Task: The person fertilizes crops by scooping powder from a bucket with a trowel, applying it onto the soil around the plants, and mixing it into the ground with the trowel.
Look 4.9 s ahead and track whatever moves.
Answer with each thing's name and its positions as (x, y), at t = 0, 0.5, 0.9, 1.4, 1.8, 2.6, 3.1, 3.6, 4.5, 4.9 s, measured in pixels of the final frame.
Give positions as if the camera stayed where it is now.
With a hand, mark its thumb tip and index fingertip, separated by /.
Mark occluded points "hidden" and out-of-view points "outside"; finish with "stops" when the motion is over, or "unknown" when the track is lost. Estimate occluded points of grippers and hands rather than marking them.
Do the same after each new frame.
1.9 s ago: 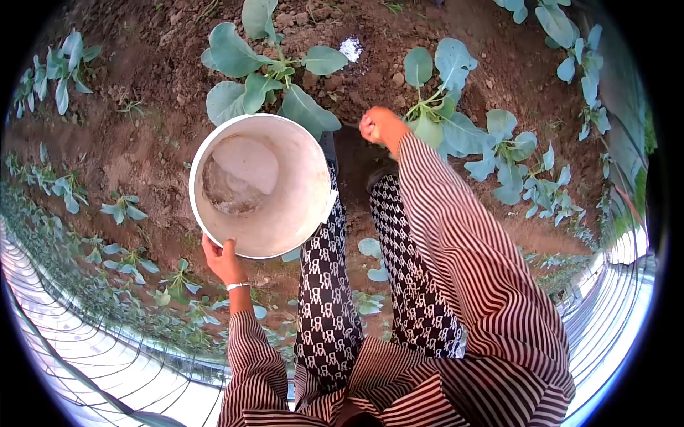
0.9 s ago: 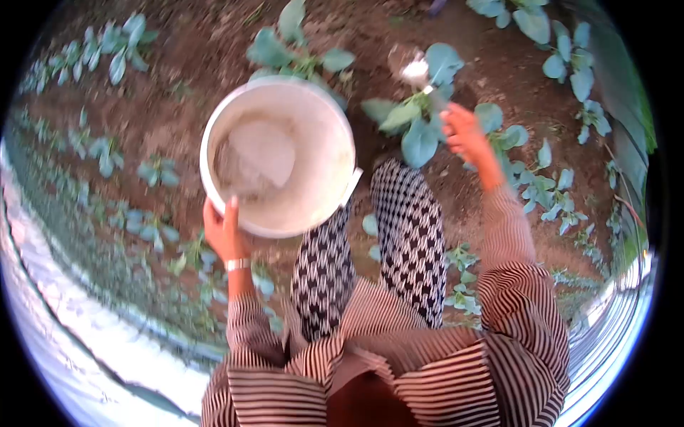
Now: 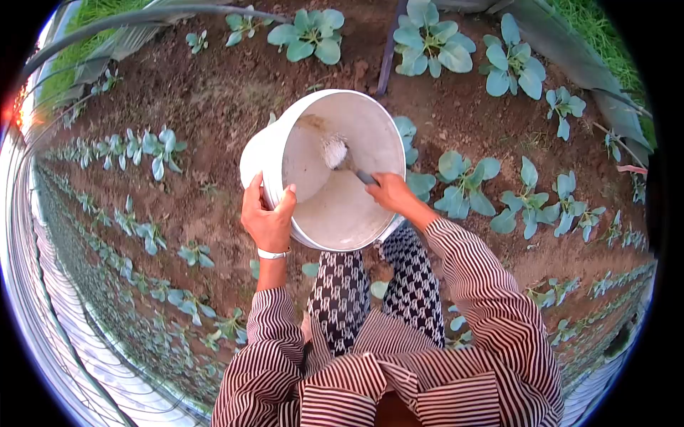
white plastic bucket: (324, 170) (321, 110) (316, 114) (308, 105) (308, 99) (340, 101) (351, 89) (342, 86) (366, 102) (368, 104)
metal trowel with gray handle: (348, 164) (384, 81) (376, 77) (361, 69) (368, 67) (372, 36) (387, 46) (375, 37) (352, 115) (370, 114)
left hand: (282, 188)/(260, 172) (282, 120)/(268, 115) (277, 128)/(264, 119) (269, 112)/(251, 115) (272, 111)/(253, 110) (323, 125)/(301, 110) (352, 112)/(331, 97) (341, 107)/(319, 96) (350, 117)/(329, 104) (347, 118)/(330, 105)
right hand: (368, 186)/(372, 186) (406, 106)/(402, 103) (381, 85)/(379, 86) (368, 65)/(371, 65) (376, 66)/(378, 68) (378, 47)/(380, 53) (384, 54)/(388, 56) (375, 46)/(378, 45) (362, 129)/(361, 125) (389, 128)/(386, 124)

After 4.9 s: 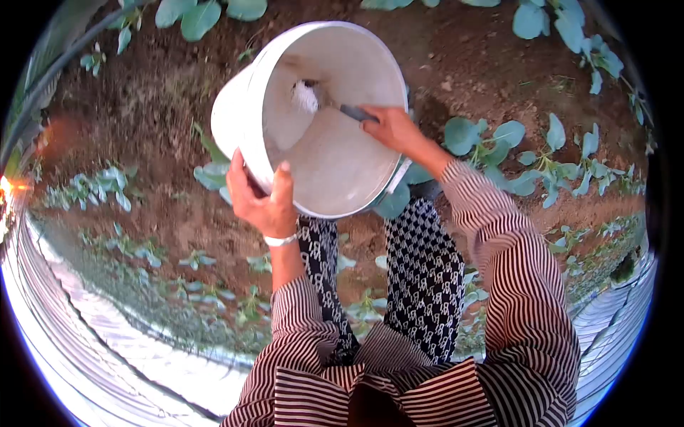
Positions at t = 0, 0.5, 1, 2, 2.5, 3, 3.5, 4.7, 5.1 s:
white plastic bucket: (313, 117) (347, 109) (355, 108) (364, 93) (363, 92) (366, 91) (360, 111) (290, 287) (284, 256)
metal trowel with gray handle: (329, 105) (456, 96) (494, 31) (480, 57) (485, 6) (454, 29) hidden (314, 253) (354, 247)
left hand: (277, 166)/(241, 150) (293, 149)/(252, 137) (305, 146)/(262, 128) (318, 126)/(276, 103) (319, 123)/(276, 99) (321, 120)/(282, 94) (307, 134)/(272, 116) (251, 312)/(229, 304) (240, 290)/(223, 278)
right hand: (364, 127)/(359, 115) (486, 140)/(479, 122) (500, 40)/(496, 51) (481, 59)/(483, 61) outside/(491, 2) (458, 21)/(462, 21) (504, 80)/(499, 91) (347, 270)/(345, 256) (407, 274)/(398, 250)

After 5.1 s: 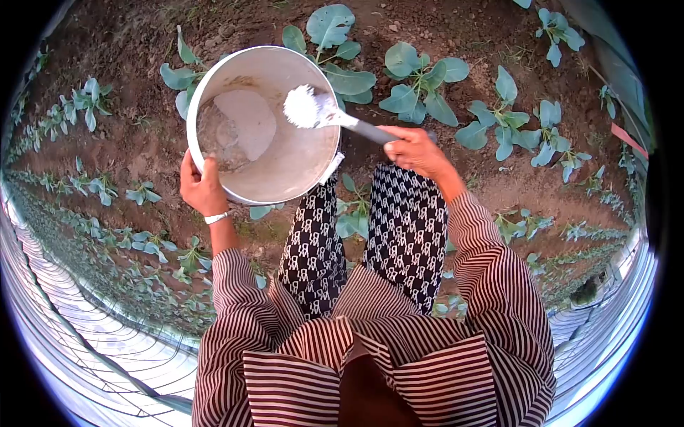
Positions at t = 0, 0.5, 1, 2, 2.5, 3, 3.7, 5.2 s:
white plastic bucket: (264, 125) (258, 156) (267, 179) (292, 180) (474, 92) (481, 25) (472, 23) (479, 38)
metal trowel with gray handle: (337, 117) (384, 45) (388, 45) (471, 60) (568, 135) (490, 62) (426, 19) (447, 111)
left hand: (209, 157)/(193, 147) (214, 202)/(208, 193) (231, 222)/(225, 215) (250, 239)/(236, 228) (457, 126)/(425, 77) (467, 13)/outside (461, 15)/outside (475, 25)/(465, 3)
right hand: (388, 145)/(378, 128) (404, 60)/(404, 47) (391, 59)/(396, 55) (483, 88)/(477, 80) (563, 164)/(558, 157) (498, 86)/(492, 83) (426, 30)/(423, 30) (447, 120)/(447, 123)

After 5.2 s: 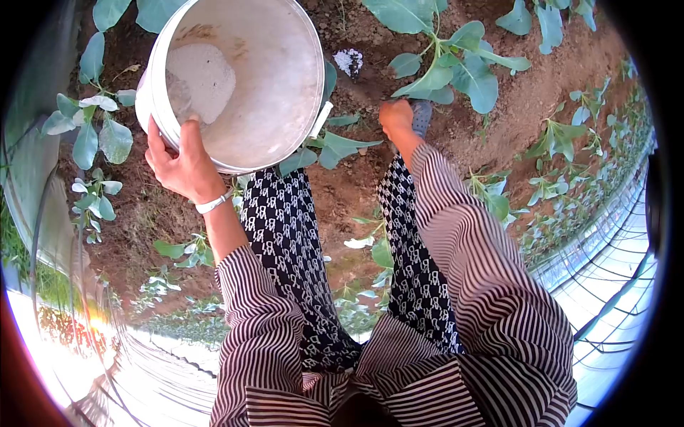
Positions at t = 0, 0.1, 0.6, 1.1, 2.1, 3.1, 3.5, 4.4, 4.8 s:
white plastic bucket: (233, 82) (230, 81) (195, 77) (167, 96) (171, 68) (162, 56) (164, 54) (210, 97) outside
metal trowel with gray handle: (376, 102) (372, 89) (384, 63) (235, 53) outside outside outside (608, 158) (556, 264)
left hand: (188, 122)/(155, 116) (188, 121)/(154, 117) (184, 123)/(145, 120) (187, 127)/(145, 116) (166, 111)/(130, 106) (158, 102)/(126, 95) (158, 99)/(126, 92) (133, 169)/(119, 153) unknown
right hand: (385, 115)/(388, 117) (375, 110)/(379, 112) (392, 104)/(399, 83) (252, 69)/(247, 53) (371, 3)/outside outside outside (602, 209)/(598, 202) (553, 274)/(550, 271)

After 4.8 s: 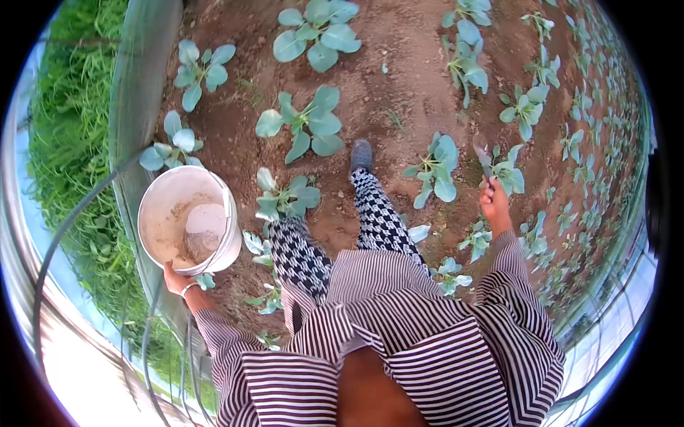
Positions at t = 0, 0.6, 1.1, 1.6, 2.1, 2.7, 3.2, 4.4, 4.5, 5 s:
white plastic bucket: (189, 219) (225, 154) (243, 88) (282, 14) (344, 22) (361, 41) (367, 80) (364, 112) stops
metal trowel with gray handle: (486, 167) (544, 90) (536, 26) outside outside (348, 74) (376, 77) (291, 87) (295, 89) (301, 66)
left hand: (168, 260)/(170, 258) (190, 198)/(195, 200) (213, 125)/(217, 129) (269, 57)/(269, 68) (352, 67)/(332, 100) (389, 70)/(373, 99) (393, 104)/(388, 125) (384, 137)/(382, 148) (384, 137)/(382, 148) (379, 135)/(377, 146)
right hand: (492, 178)/(487, 178) (553, 112)/(545, 110) (554, 42)/(541, 41) outside outside (368, 54)/(370, 57) (373, 45)/(371, 53) (306, 71)/(295, 78) (308, 73)/(299, 81) (315, 57)/(305, 59)

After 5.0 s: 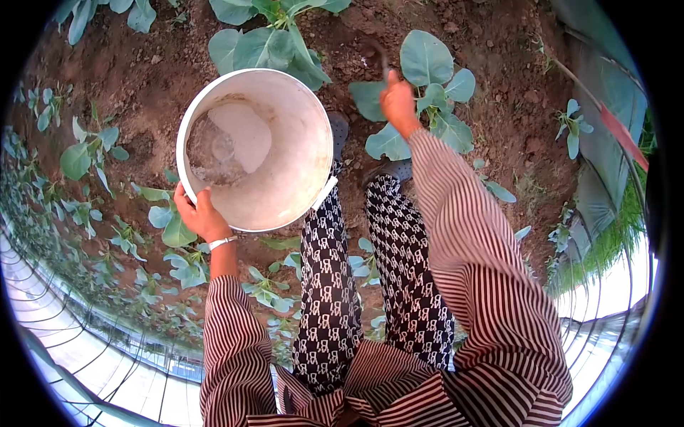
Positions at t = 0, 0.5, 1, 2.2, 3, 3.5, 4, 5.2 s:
white plastic bucket: (254, 149) (256, 149) (256, 148) (263, 146) (286, 136) (275, 141) (262, 137) (255, 143)
metal trowel with gray handle: (383, 60) (382, 71) (380, 52) (278, 146) (535, 58) (564, 52) (524, 17) (505, 17)
left hand: (202, 189)/(186, 180) (201, 186)/(185, 177) (204, 185)/(187, 177) (224, 180)/(199, 173) (229, 170)/(211, 159) (221, 180)/(202, 167) (208, 176)/(194, 164) (200, 181)/(188, 168)
right hand: (386, 90)/(391, 73) (383, 93)/(394, 76) (387, 91)/(392, 71) (324, 160)/(311, 146) (540, 84)/(533, 80) (553, 57)/(559, 59) (525, 31)/(533, 27) (517, 24)/(503, 21)

